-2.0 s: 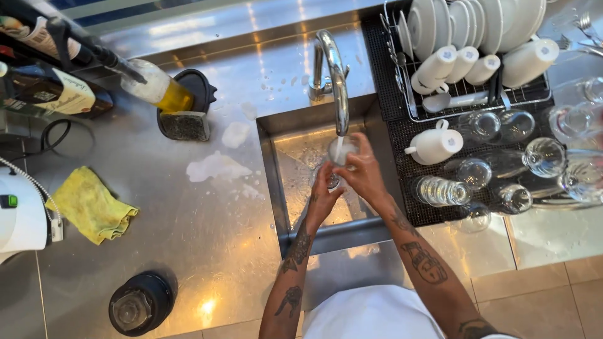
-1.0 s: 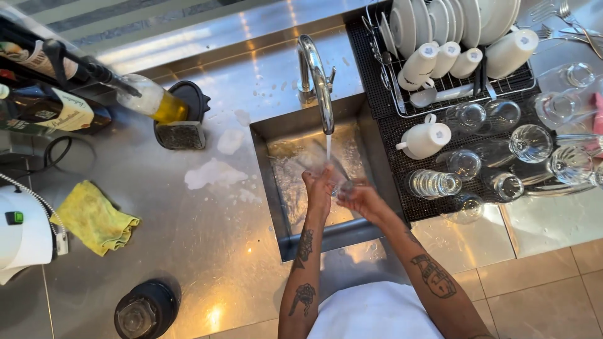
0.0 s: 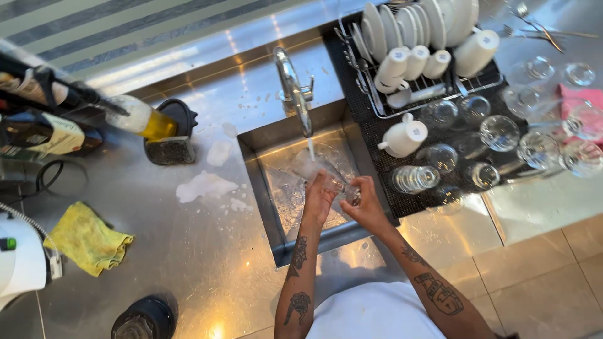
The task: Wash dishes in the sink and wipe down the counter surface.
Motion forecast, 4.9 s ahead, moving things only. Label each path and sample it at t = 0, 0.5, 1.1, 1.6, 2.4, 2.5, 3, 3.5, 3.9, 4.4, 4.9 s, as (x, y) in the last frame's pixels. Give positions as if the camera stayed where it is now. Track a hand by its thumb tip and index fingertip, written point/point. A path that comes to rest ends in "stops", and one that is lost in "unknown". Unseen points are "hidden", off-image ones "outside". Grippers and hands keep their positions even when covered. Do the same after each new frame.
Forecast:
tall fluted clear glass: (325, 177) (348, 191) outside outside outside outside outside (583, 87) (600, 72) (597, 75) (550, 90)
pink cloth: (579, 108) (579, 108) (579, 108) (579, 108) (579, 108) (579, 108) (579, 108) outside outside outside outside
left hand: (324, 174)/(323, 174) (339, 208)/(344, 213) (331, 235)/(326, 219) (355, 219)/(343, 214) (364, 212)/(352, 213) stops
right hand: (343, 202)/(353, 185) (365, 217)/(369, 196) outside outside outside outside outside outside outside outside outside

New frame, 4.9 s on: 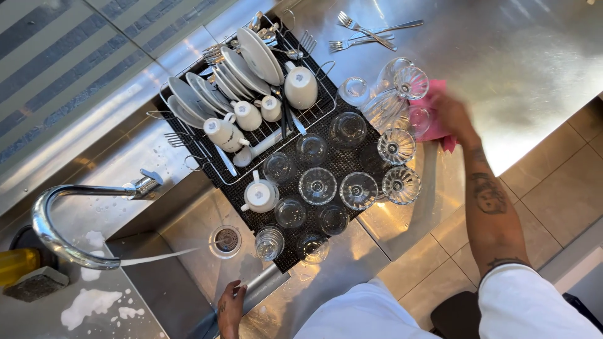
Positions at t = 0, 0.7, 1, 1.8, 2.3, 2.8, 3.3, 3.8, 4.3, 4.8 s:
pink cloth: (433, 115) (420, 206) (388, 236) outside outside outside outside outside outside outside
dish soap dispenser with black base: (19, 264) (19, 264) (19, 264) (19, 264) (19, 264) (19, 264) (19, 264) (19, 264) (19, 264) outside
left hand: (244, 285)/(240, 282) (230, 306)/(228, 298) (218, 326)/(219, 316) outside outside outside outside outside outside outside
right hand: (436, 109)/(428, 93) (405, 208)/(421, 188) (388, 214)/(402, 200) outside outside outside outside (28, 334)/(12, 328) outside/(75, 316) (8, 304)/outside

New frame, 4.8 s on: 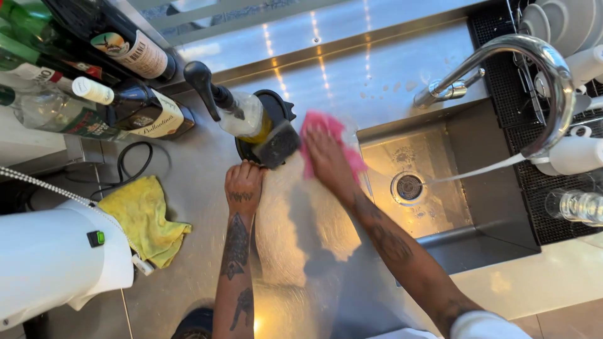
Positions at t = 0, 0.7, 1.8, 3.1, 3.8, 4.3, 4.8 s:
pink cloth: (328, 143) (422, 155) (477, 98) (434, 274) (513, 210) (502, 195) (528, 198)
left hand: (266, 168)/(257, 171) (271, 172)/(264, 172) (306, 260)/(298, 254) outside (524, 213)/(513, 176) (509, 198)/(497, 199) (532, 202)/(538, 190)
right hand: (311, 153)/(304, 137) (416, 157)/(414, 154) (502, 122)/(490, 102) (450, 288)/(440, 279) (504, 183)/(498, 179) (508, 188)/(503, 186) (538, 198)/(530, 170)

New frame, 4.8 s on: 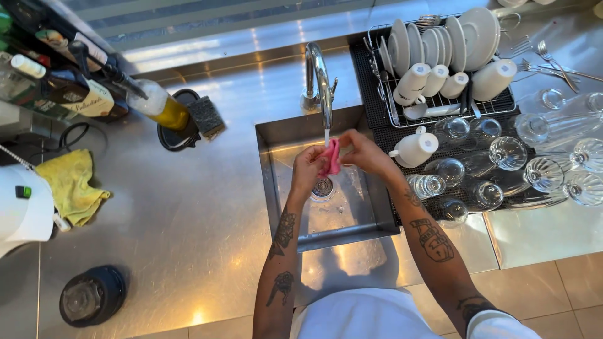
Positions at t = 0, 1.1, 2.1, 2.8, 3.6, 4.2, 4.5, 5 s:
pink cloth: (330, 158) (322, 166) (323, 189) (325, 160) (325, 203) (322, 191) (312, 211) (328, 178)
left hand: (328, 159)/(332, 150) (319, 157)/(324, 154) (319, 180)/(317, 180) (321, 155)/(333, 158) (319, 197)/(313, 201) (317, 184)/(311, 186) (307, 216)/(299, 214) (330, 203)/(326, 189)
right hand: (338, 159)/(335, 139) (340, 162)/(335, 148) (320, 202)/(319, 197) (332, 147)/(343, 141) (327, 216)/(328, 219) (322, 208)/(321, 203) (340, 129)/(346, 125) (333, 177)/(332, 177)

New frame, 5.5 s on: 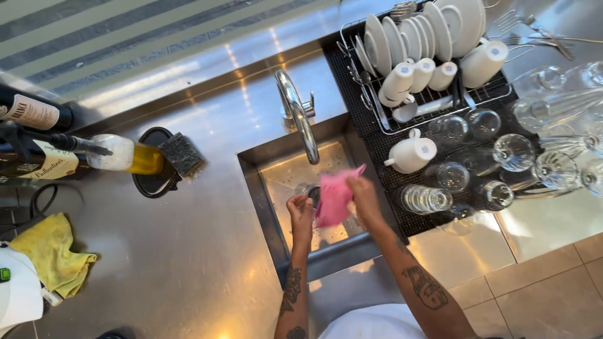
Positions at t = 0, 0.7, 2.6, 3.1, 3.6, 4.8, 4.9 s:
pink cloth: (337, 196) (310, 62) outside outside (295, 17) (63, 86) (53, 91)
right hand: (345, 176)/(342, 181) (299, 80)/(296, 59) (351, 5)/outside (336, 2)/(336, 6) (284, 22)/(293, 27) (65, 99)/(70, 95) (51, 104)/(58, 100)

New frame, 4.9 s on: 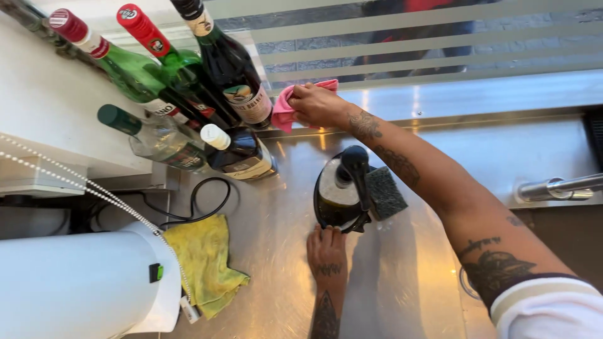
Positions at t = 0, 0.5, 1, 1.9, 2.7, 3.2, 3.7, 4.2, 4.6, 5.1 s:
pink cloth: (300, 102) (480, 179) (428, 306) (440, 170) (417, 297) (393, 193) (417, 287) (375, 330) (317, 309) outside
dark scouring sponge: (384, 193) (384, 193) (383, 184) (382, 162) (400, 213) (352, 208) (344, 240) stops
dish soap dispenser with black base: (340, 192) (333, 165) stops
left hand: (345, 232)/(338, 228) (353, 213)/(342, 217) (407, 211)/(391, 191) (338, 266)/(324, 255) (409, 237)/(401, 195) (370, 226)/(328, 190) (299, 287)/(287, 268) (309, 247)/(287, 228) (225, 293)/(213, 276) outside
right hand: (294, 116)/(296, 112) (461, 177)/(474, 170) (415, 320)/(420, 299) (411, 176)/(423, 164) (406, 310)/(409, 291) (387, 207)/(389, 192) (399, 303)/(406, 286) (345, 335)/(363, 309) (308, 315)/(303, 286) outside

